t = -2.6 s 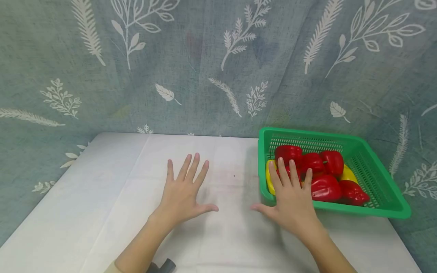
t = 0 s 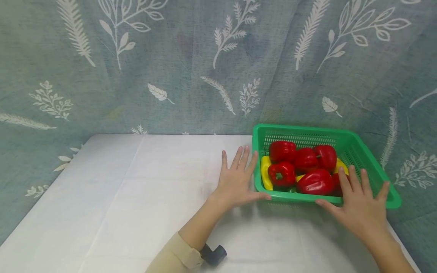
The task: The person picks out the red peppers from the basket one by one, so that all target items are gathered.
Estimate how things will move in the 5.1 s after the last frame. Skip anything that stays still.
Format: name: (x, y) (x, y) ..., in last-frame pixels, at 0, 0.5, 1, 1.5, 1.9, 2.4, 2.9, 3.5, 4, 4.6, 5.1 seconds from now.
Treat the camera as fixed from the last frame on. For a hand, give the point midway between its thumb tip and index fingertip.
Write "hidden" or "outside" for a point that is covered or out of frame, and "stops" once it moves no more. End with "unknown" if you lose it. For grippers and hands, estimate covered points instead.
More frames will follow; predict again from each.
green plastic basket: (320, 166) (320, 166) (320, 166) (320, 166) (320, 166) (320, 166) (314, 168) (301, 168) (294, 167) (282, 167) (274, 167)
left hand: (256, 173) (261, 171) (260, 171) (258, 171) (257, 170) (255, 170) (249, 172) (236, 174) (228, 175) (217, 177) (207, 180)
right hand: (321, 183) (344, 185) (368, 186) (373, 186) (374, 185) (372, 187) (368, 189) (354, 188) (347, 187) (335, 185) (325, 185)

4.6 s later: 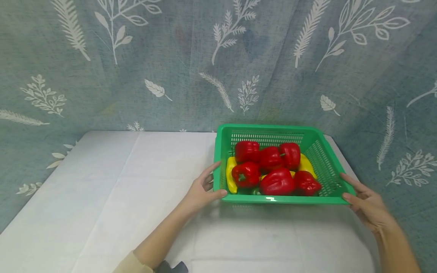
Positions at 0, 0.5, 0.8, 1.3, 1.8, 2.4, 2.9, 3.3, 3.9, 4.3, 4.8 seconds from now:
green plastic basket: (281, 165) (272, 165) (267, 166) (259, 166) (252, 167) (247, 168) (239, 168) (236, 168) stops
left hand: (215, 176) (206, 178) (201, 179) (193, 180) (185, 181) (180, 182) (172, 182) (168, 181) (163, 179) (159, 171) (168, 159)
right hand: (332, 183) (323, 183) (318, 183) (310, 184) (304, 185) (299, 185) (291, 186) (285, 184) stops

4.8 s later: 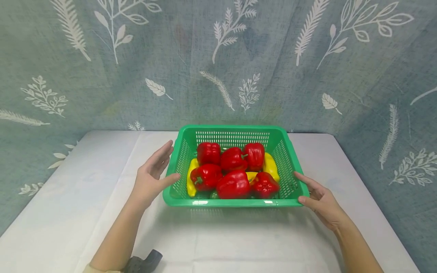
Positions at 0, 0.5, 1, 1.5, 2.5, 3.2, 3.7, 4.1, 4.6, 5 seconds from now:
large red bell pepper: (233, 185) (233, 185) (233, 185) (235, 185) (239, 184) (240, 183) (233, 178) (217, 168) (195, 153) (180, 147)
left hand: (169, 159) (196, 159) (225, 168) (231, 178) (233, 182) (235, 183) (228, 176) (213, 166) (191, 151) (175, 142)

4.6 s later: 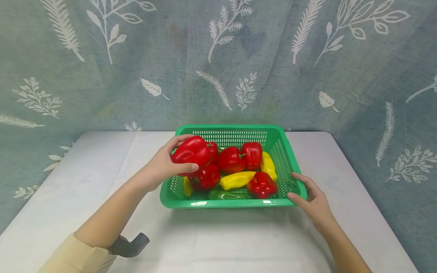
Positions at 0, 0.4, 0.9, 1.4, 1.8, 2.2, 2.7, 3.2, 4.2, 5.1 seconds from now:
large red bell pepper: (191, 155) (176, 149) (155, 140) (141, 144) (143, 151) (152, 146) (147, 145) (149, 144) (148, 140) (148, 140)
left hand: (188, 152) (171, 143) (150, 133) (133, 138) (135, 145) (143, 142) (137, 140) (135, 137) (167, 129) (211, 145)

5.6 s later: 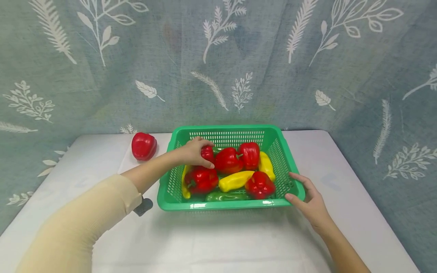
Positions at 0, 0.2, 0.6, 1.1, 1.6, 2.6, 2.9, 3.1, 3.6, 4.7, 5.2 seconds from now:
red bell pepper: (206, 154) (202, 156) (198, 160) (199, 160) (198, 151) (178, 135) (161, 131) (149, 130) (128, 131) (112, 143) (117, 147)
left hand: (206, 155) (202, 158) (195, 158) (195, 158) (194, 150) (172, 131) (154, 127) (141, 126) (120, 127) (101, 141) (107, 144)

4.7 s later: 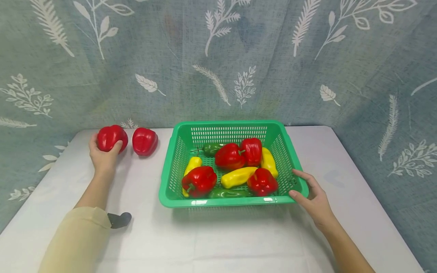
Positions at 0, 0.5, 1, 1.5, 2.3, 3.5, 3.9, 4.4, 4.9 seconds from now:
red bell pepper with green stem: (199, 180) (199, 180) (199, 180) (199, 180) (199, 180) (199, 180) (199, 180) (205, 179) (208, 176)
left hand: (101, 136) (107, 140) (109, 139) (103, 138) (127, 127) (193, 155) (203, 172) stops

